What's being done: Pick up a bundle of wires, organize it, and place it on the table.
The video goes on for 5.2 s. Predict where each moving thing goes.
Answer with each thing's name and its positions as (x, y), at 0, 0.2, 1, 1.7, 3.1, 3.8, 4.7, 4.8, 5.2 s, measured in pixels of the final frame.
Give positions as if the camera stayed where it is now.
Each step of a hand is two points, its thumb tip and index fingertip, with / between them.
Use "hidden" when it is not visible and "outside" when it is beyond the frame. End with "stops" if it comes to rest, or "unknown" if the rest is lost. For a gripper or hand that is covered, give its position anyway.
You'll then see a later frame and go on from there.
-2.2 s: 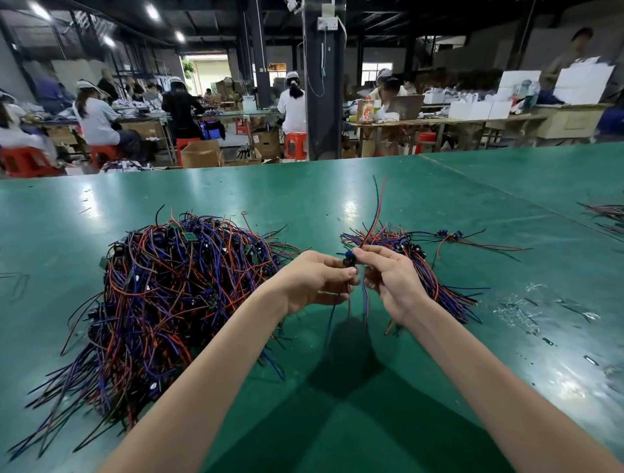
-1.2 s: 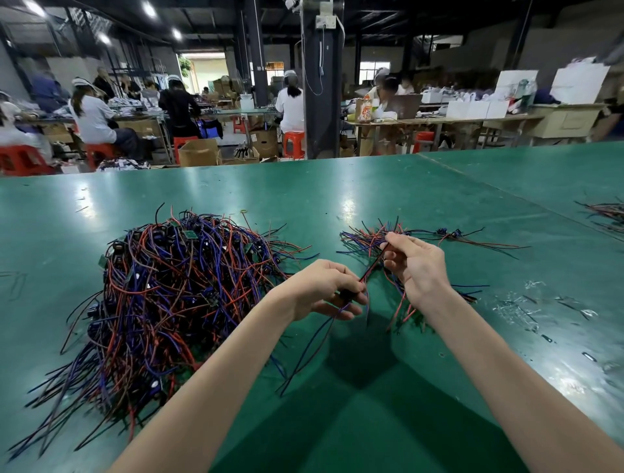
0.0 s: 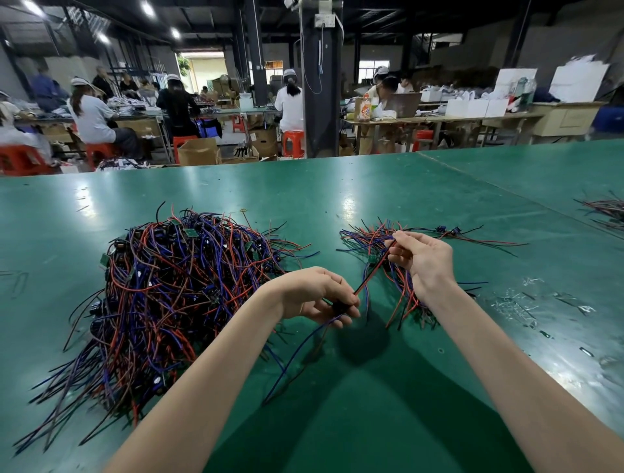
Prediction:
red, black and blue wire bundle with small circuit board: (340, 307) (341, 309) (341, 310) (342, 309) (312, 254) (310, 253) (300, 241) (287, 237) (269, 231)
left hand: (354, 301)/(355, 304) (353, 303)/(354, 306) (355, 305)/(356, 306) (356, 303)/(358, 303) (315, 259)/(317, 252) (321, 264)/(318, 256) (311, 250)/(308, 246) (300, 245)/(294, 241) (283, 238)/(278, 233)
right hand: (394, 234)/(395, 237) (393, 233)/(398, 237) (391, 234)/(399, 235) (392, 233)/(397, 234) (317, 285)/(316, 288) (318, 285)/(319, 297) (321, 292)/(320, 303) (316, 300)/(311, 299) (314, 305)/(311, 311)

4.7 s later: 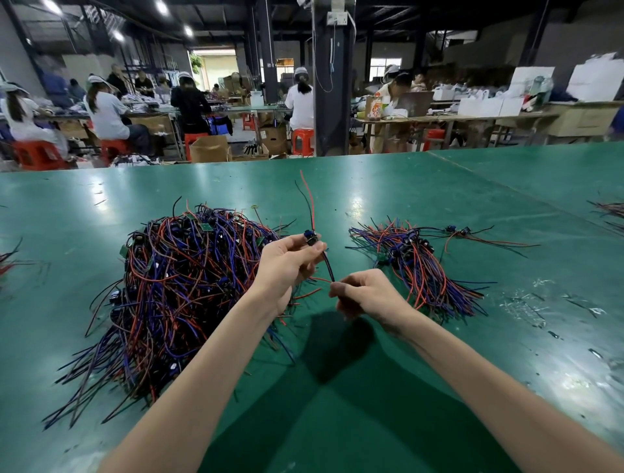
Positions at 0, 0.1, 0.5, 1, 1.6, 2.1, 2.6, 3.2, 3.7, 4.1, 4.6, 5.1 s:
red, black and blue wire bundle with small circuit board: (311, 237) (298, 232) (282, 226) (267, 220) (261, 220) (260, 221) (262, 220) (301, 232) (358, 226) (394, 251) (398, 254) hidden
left hand: (322, 246)/(319, 242) (311, 240)/(306, 236) (295, 233)/(291, 228) (282, 225)/(277, 222) (275, 225)/(270, 222) (274, 226)/(265, 225) (276, 224)/(268, 222) (314, 240)/(309, 235) (331, 256)/(329, 242) (329, 263)/(334, 253) (330, 265)/(340, 261) (205, 241)/(198, 227)
right hand: (331, 287)/(330, 297) (326, 295)/(321, 293) (324, 299)/(321, 305) (324, 297)/(318, 300) (318, 298)/(308, 302) (315, 298)/(306, 301) (313, 302)/(310, 304) (328, 262)/(328, 287) (369, 247)/(371, 251) (406, 255)/(408, 254) (413, 262)/(412, 263) (398, 251)/(407, 261)

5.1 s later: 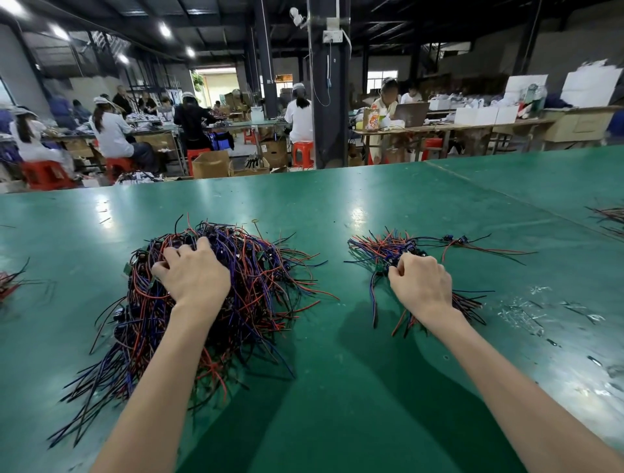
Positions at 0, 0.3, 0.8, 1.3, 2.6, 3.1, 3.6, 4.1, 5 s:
red, black and blue wire bundle with small circuit board: hidden hidden (184, 230) (169, 198) (334, 285) (335, 294) (349, 308) (347, 329) (351, 338)
left hand: (206, 258)/(200, 245) (198, 251)/(201, 244) (177, 244)/(174, 223) (164, 196)/(160, 186) (336, 295)/(343, 294) (332, 312)/(339, 301) (340, 329)/(363, 306) (357, 314)/(359, 322) (365, 326)/(366, 331)
right hand: (395, 263)/(404, 273) (377, 265)/(383, 274) (369, 271)/(375, 284) (361, 272)/(369, 286) (333, 278)/(332, 285) (334, 283)/(339, 282) (374, 255)/(378, 257) (370, 252)/(377, 255) (377, 255)/(379, 260)

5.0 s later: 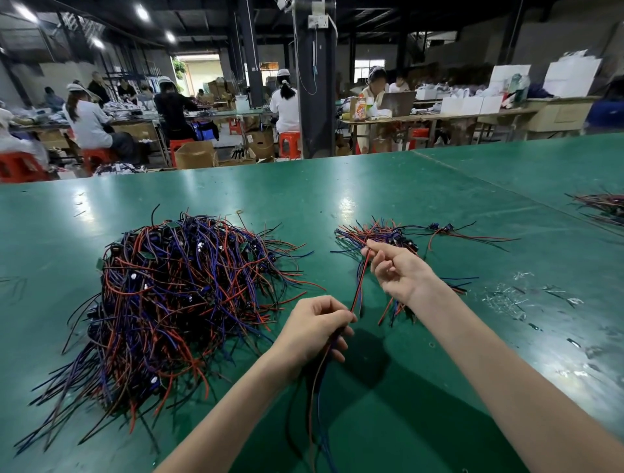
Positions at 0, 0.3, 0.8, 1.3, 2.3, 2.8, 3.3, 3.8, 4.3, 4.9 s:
red, black and blue wire bundle with small circuit board: (337, 329) (338, 329) (337, 329) (334, 327) (340, 334) (309, 298) (291, 283) (297, 278) (287, 276) (276, 268)
left hand: (351, 316)/(352, 321) (350, 315)/(352, 320) (351, 315)/(352, 322) (346, 315)/(347, 321) (353, 323)/(354, 329) (315, 284)/(319, 288) (294, 264)/(299, 266) (300, 268)/(302, 264) (286, 263)/(289, 262) (275, 254)/(279, 255)
right hand: (364, 244)/(366, 249) (368, 241)/(369, 245) (365, 241)/(367, 247) (369, 239)/(374, 247) (367, 249)/(376, 254) (350, 236)/(341, 263) (288, 300)/(292, 305) (297, 289)/(291, 297) (309, 298)/(302, 308) (317, 291)/(314, 295)

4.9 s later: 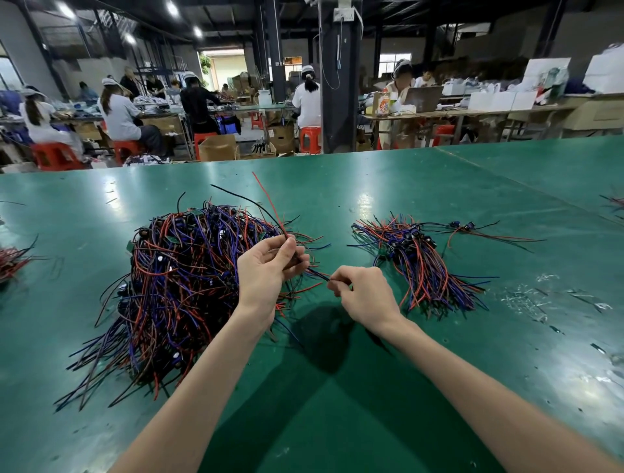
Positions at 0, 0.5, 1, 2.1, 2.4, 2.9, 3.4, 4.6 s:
red, black and blue wire bundle with small circuit board: (293, 256) (282, 248) (271, 243) (317, 271) (279, 251) (271, 239) (277, 244) (387, 250)
left hand: (292, 241)/(296, 243) (278, 234)/(284, 236) (268, 228)/(273, 230) (320, 289)/(329, 276) (278, 245)/(280, 240) (268, 229)/(270, 226) (273, 234)/(279, 233) (313, 255)/(329, 256)
right hand: (332, 280)/(328, 284) (335, 286)/(341, 287) (335, 284)/(338, 288) (308, 281)/(301, 281) (286, 314)/(288, 323) (333, 313)/(323, 318) (317, 321)/(313, 331) (396, 246)/(397, 247)

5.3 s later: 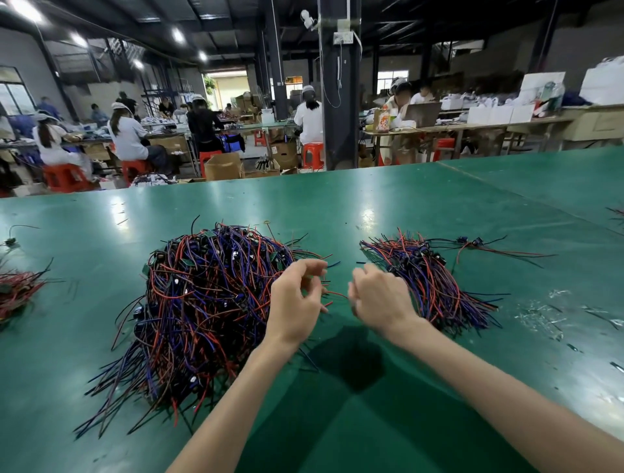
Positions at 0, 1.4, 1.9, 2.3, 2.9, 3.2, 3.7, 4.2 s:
red, black and blue wire bundle with small circuit board: hidden (250, 214) (341, 259) (335, 264) (331, 297) (338, 300) (346, 317) (348, 329)
left hand: (313, 278)/(326, 267) (230, 224)/(228, 218) (345, 299)/(348, 293) (321, 274)/(328, 276) (332, 285)/(341, 293) (342, 292)/(343, 292) (351, 313)/(356, 307) (357, 320)/(367, 319)
right hand: (350, 279)/(357, 283) (339, 286)/(354, 302) (345, 259)/(330, 272) (338, 269)/(328, 279) (333, 289)/(329, 305) (337, 289)/(331, 289) (352, 267)/(355, 271) (368, 259)/(373, 259)

